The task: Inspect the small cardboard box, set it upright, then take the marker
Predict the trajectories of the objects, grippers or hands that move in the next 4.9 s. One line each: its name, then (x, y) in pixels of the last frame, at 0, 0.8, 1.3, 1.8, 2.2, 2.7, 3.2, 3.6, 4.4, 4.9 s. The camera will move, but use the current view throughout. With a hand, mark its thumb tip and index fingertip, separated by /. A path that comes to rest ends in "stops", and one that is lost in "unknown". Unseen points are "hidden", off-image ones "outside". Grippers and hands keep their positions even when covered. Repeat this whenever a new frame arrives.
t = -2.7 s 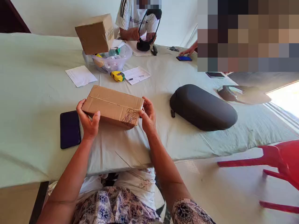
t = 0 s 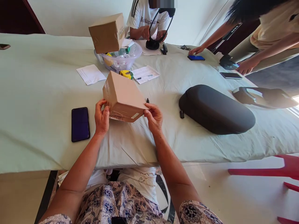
small taped cardboard box: (123, 98) (121, 98) (117, 96) (120, 97) (123, 103) (127, 104) (125, 99) (120, 95) (118, 97) (123, 97)
left hand: (107, 107)/(106, 102) (110, 106)/(107, 100) (97, 103)/(104, 99) (95, 101)/(104, 98) (95, 99)/(106, 100) (96, 99)/(109, 102) (99, 101)/(112, 104) (98, 101)/(110, 102) unknown
right hand: (145, 110)/(145, 105) (134, 114)/(135, 107) (130, 117)/(133, 104) (132, 124)/(134, 104) (139, 114)/(144, 100) (157, 103)/(154, 101) (153, 104)/(149, 104) (149, 105)/(144, 104) (145, 105)/(144, 106) (148, 104)/(146, 105)

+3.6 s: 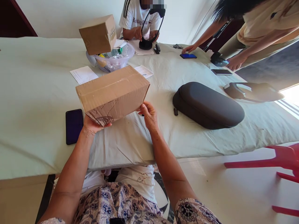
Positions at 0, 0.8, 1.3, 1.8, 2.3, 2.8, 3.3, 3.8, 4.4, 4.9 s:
small taped cardboard box: (113, 95) (112, 97) (116, 97) (116, 93) (117, 93) (114, 92) (112, 93) (111, 94) (114, 97) (118, 100)
right hand: (141, 104)/(138, 103) (139, 104)/(137, 105) (141, 103)/(140, 104) (123, 116)/(144, 96) (133, 107)/(150, 95) (142, 104)/(142, 103) (133, 108)/(138, 106) (132, 108)/(135, 108) (128, 114)/(145, 97) (122, 116)/(145, 98)

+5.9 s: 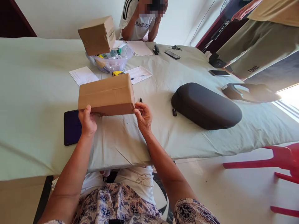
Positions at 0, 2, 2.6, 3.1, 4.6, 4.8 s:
small taped cardboard box: (107, 96) (119, 100) (109, 96) (106, 96) (106, 104) (106, 106)
right hand: (134, 108)/(135, 105) (136, 109)/(134, 107) (125, 117)/(122, 105) (126, 118)/(121, 110) (129, 117)/(125, 110) (124, 121)/(122, 113)

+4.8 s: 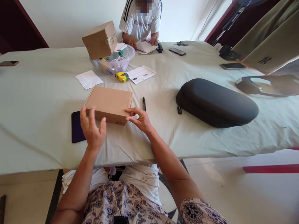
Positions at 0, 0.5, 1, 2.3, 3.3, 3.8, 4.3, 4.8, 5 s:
small taped cardboard box: (108, 105) (110, 104) (113, 105) (113, 103) (118, 95) (120, 95) (123, 95) (120, 93) (120, 93)
left hand: (104, 119)/(94, 108) (126, 121)/(119, 114) (122, 126)/(116, 119) (114, 125)/(109, 113) (110, 115)/(100, 102) (111, 115)/(104, 104) (114, 115)/(107, 103) (116, 115)/(110, 105) (116, 116)/(112, 106)
right hand: (126, 119)/(124, 112) (126, 121)/(125, 112) (138, 101)/(137, 102) (134, 115)/(131, 114) (132, 110)/(133, 106) (132, 107)/(139, 96) (139, 103)/(137, 99) (118, 112)/(129, 96) (119, 110)/(129, 97)

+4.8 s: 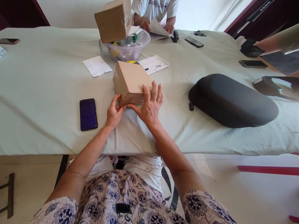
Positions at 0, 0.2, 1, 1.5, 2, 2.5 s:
black marker pen: (163, 93) (163, 93) (163, 93) (163, 93) (166, 90) (123, 115)
left hand: (126, 106)/(120, 94) (126, 107)/(122, 96) (124, 107)/(123, 97) (117, 104)/(116, 96) (115, 105)/(116, 101) (106, 104)/(107, 98)
right hand: (129, 103)/(142, 86) (129, 101)/(142, 87) (128, 101)/(138, 87) (155, 92)/(159, 88) (164, 95)/(164, 85) (119, 116)/(119, 114)

